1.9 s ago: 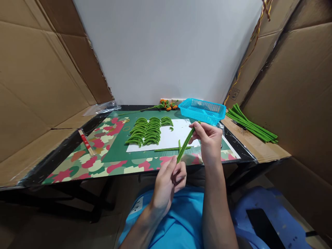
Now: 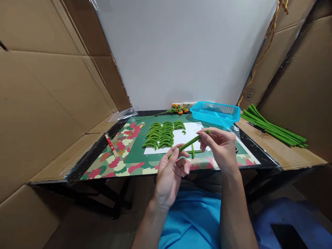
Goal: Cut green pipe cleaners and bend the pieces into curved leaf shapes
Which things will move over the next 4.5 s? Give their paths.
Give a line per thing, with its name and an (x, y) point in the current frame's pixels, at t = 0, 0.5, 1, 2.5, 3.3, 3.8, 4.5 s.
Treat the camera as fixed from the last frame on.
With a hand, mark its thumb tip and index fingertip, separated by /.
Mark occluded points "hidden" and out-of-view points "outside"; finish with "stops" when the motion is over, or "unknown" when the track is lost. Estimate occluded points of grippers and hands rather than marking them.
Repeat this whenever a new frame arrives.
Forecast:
folded green pipe cleaner: (189, 143) (186, 149) (179, 145) (178, 143) (178, 148) (184, 155) (182, 154)
left hand: (180, 148)/(183, 146) (181, 148)/(179, 154) (177, 145)/(172, 152) (178, 144)/(175, 149) (181, 148)/(175, 152) (188, 155)/(184, 159) (187, 155)/(183, 155)
right hand: (201, 134)/(197, 134) (192, 151)/(191, 146) (188, 146)/(184, 145) (184, 147)/(178, 151) (187, 151)/(182, 155) (190, 156)/(188, 157) (192, 157)/(180, 152)

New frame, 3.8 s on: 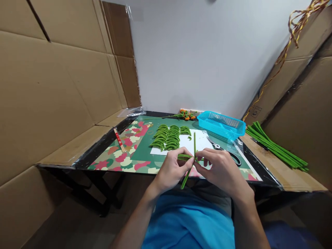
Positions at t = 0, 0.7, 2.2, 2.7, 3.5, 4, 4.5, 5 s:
folded green pipe cleaner: (192, 158) (193, 157) (193, 150) (194, 155) (195, 146) (206, 131) (219, 136) (217, 139)
left hand: (197, 159)/(192, 163) (198, 158)/(192, 158) (194, 147)/(192, 151) (196, 155)/(195, 157) (192, 143)/(192, 151) (205, 131)/(195, 134) (209, 128)/(203, 135) (204, 135)/(203, 140)
right hand: (198, 161)/(195, 161) (201, 162)/(192, 155) (204, 154)/(197, 149) (201, 162)/(193, 156) (194, 146)/(199, 155) (207, 127)/(208, 139) (224, 138)/(221, 145) (218, 137)/(219, 148)

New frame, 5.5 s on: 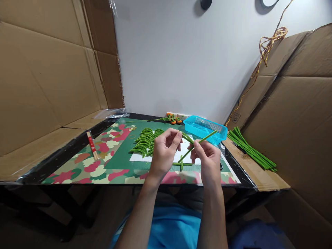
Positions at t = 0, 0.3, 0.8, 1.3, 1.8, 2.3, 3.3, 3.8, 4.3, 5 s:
folded green pipe cleaner: (191, 142) (189, 142) (200, 139) (194, 138) (184, 141) (180, 143) (185, 149) (187, 146) (186, 147) (185, 142)
left hand: (184, 132)/(183, 140) (188, 135)/(188, 139) (190, 140)/(193, 144) (184, 136)/(184, 144) (185, 136)/(185, 142) (183, 137)/(183, 142) (189, 148)/(187, 154) (190, 143)/(186, 151) (189, 142)/(186, 152) (188, 139)/(185, 147)
right hand: (195, 142)/(191, 148) (192, 140)/(189, 151) (200, 140)/(196, 144) (195, 140)/(191, 143) (182, 145)/(178, 149) (182, 146)/(186, 146) (190, 144)/(188, 144) (191, 145)/(191, 142) (190, 145)/(190, 144) (190, 143)/(192, 138)

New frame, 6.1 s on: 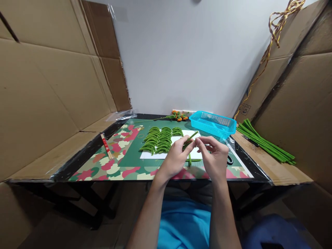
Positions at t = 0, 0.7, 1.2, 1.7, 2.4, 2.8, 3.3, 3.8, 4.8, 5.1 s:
folded green pipe cleaner: (188, 142) (183, 148) (179, 146) (183, 144) (182, 144) (185, 148) (186, 147) (187, 149) (183, 144) (183, 144)
left hand: (197, 141)/(196, 145) (190, 150)/(193, 152) (189, 149)/(187, 157) (192, 145)/(188, 153) (195, 147)/(189, 151) (199, 149)/(195, 153) (201, 149)/(193, 156) (196, 151)/(193, 159) (193, 144)/(193, 147) (193, 142)/(193, 142)
right hand: (197, 139)/(195, 140) (189, 146)/(186, 148) (190, 150)/(188, 150) (194, 146)/(190, 146) (195, 146)/(193, 147) (196, 145)/(194, 148) (197, 143)/(196, 147) (200, 147)/(191, 145) (195, 145)/(192, 148) (194, 145)/(191, 147)

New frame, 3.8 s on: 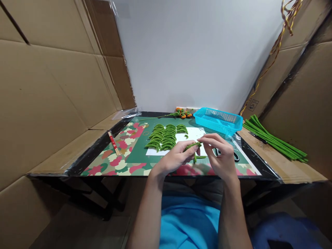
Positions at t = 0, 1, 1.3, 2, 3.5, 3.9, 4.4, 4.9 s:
folded green pipe cleaner: (192, 145) (188, 141) (188, 141) (188, 145) (178, 164) (180, 162) (192, 156) (193, 157)
left hand: (202, 147)/(198, 155) (198, 140)/(198, 143) (198, 138)/(198, 139) (201, 144)/(200, 150) (193, 161)/(194, 174) (191, 157)/(194, 164) (191, 159)/(194, 161) (192, 161)/(194, 165)
right hand: (205, 143)/(196, 141) (200, 142)/(197, 144) (199, 141)/(196, 143) (199, 138)/(200, 149) (193, 160)/(195, 170) (192, 151)/(199, 164) (191, 153)/(202, 164) (192, 155)/(201, 164)

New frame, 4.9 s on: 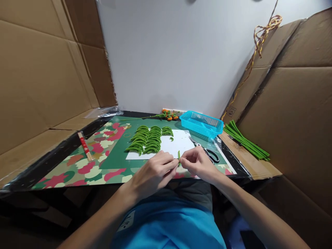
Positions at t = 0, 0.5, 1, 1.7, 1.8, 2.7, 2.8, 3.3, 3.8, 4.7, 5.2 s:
folded green pipe cleaner: (178, 162) (178, 161) (178, 157) (179, 157) (179, 157) (178, 159) (178, 158) (177, 155) (170, 155) (191, 138) (186, 146)
left hand: (177, 167)/(179, 170) (181, 159)/(176, 168) (177, 162)/(178, 166) (177, 160)/(180, 163) (175, 161)/(179, 163) (176, 161)/(178, 166) (176, 161)/(178, 165) (179, 150)/(176, 160) (186, 151)/(184, 154) (198, 144)/(195, 150) (191, 150)/(186, 158)
right hand: (177, 160)/(185, 169) (180, 160)/(184, 167) (177, 154)/(186, 165) (180, 154)/(188, 162) (179, 154)/(187, 161) (178, 154)/(184, 164) (178, 152)/(184, 162) (181, 152)/(180, 158) (184, 144)/(187, 156) (193, 135)/(193, 132) (187, 138)/(188, 135)

